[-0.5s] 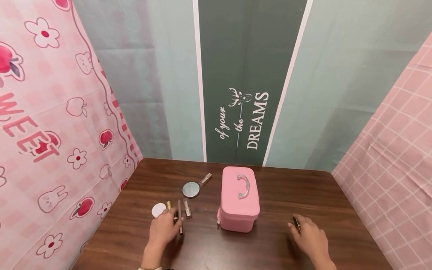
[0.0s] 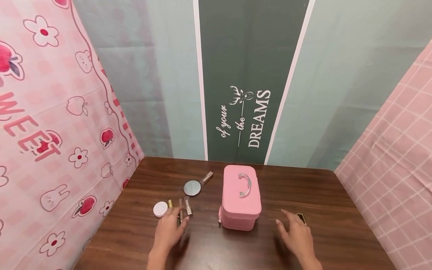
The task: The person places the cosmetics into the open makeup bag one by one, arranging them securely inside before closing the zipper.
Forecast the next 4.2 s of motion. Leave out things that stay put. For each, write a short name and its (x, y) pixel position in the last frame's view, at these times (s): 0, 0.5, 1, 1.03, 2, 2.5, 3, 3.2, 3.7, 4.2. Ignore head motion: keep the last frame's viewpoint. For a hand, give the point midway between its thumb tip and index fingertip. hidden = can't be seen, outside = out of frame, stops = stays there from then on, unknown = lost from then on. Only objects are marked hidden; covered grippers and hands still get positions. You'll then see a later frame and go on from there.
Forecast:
left hand: (188, 215) (190, 217) (187, 218) (186, 218) (174, 214) (177, 207) (185, 200) (186, 199) (187, 198) (191, 192)
right hand: (286, 219) (277, 212) (269, 207) (268, 207) (244, 206) (238, 206) stops

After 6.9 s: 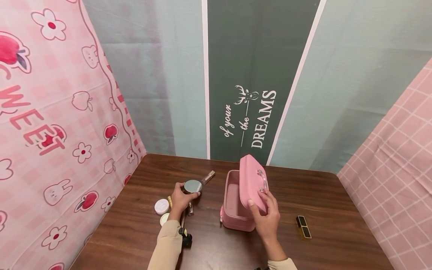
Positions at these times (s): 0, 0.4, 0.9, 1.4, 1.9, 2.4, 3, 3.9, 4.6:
pink makeup case with hinged lid: (246, 194) (248, 196) (252, 197) (256, 197) (258, 197) stops
round mirrored compact: (193, 187) (193, 186) (193, 188) (194, 189) (199, 186) (206, 185) (214, 185) (226, 180) (237, 179)
left hand: (194, 191) (195, 190) (196, 190) (197, 191) (203, 189) (209, 187) (218, 187) (230, 183) (241, 181)
right hand: (260, 200) (276, 198) (288, 203) (298, 204) (298, 209) (303, 213) stops

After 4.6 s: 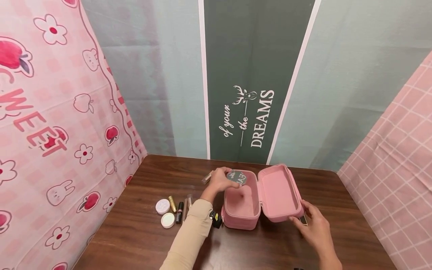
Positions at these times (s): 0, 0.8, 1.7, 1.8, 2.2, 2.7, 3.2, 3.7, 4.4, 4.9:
round mirrored compact: (236, 178) (243, 177) hidden hidden hidden (244, 192) stops
left hand: (240, 180) (248, 183) (252, 184) (252, 184) (251, 187) (252, 187) (253, 193) (246, 191) (236, 195) (224, 204)

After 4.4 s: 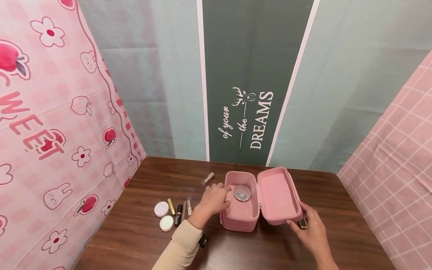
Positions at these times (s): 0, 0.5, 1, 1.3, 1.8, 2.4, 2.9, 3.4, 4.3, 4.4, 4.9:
left hand: (235, 197) (223, 207) (213, 208) (206, 210) (196, 205) (180, 204) (171, 206) (166, 209) (164, 212) (163, 212) (161, 208)

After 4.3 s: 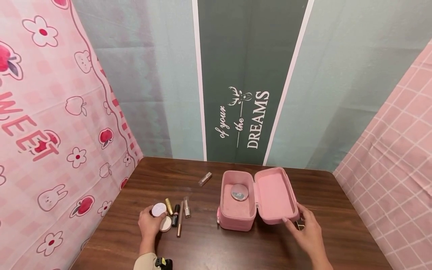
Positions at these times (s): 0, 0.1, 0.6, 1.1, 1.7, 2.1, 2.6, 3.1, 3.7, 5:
pale lilac round compact: (159, 210) (158, 209) (155, 204) (159, 208) (167, 207) (173, 204) (190, 199) (197, 198) (203, 199) (219, 194)
left hand: (161, 213) (160, 212) (158, 208) (162, 212) (171, 211) (177, 207) (195, 203) (202, 201) (208, 202) (224, 197)

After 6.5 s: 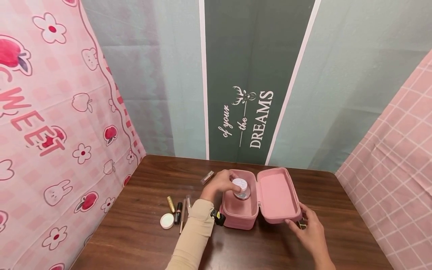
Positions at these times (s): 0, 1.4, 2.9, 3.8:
pale lilac round compact: (239, 185) (247, 190) (245, 204) (245, 205)
left hand: (243, 188) (250, 193) (253, 198) (245, 191)

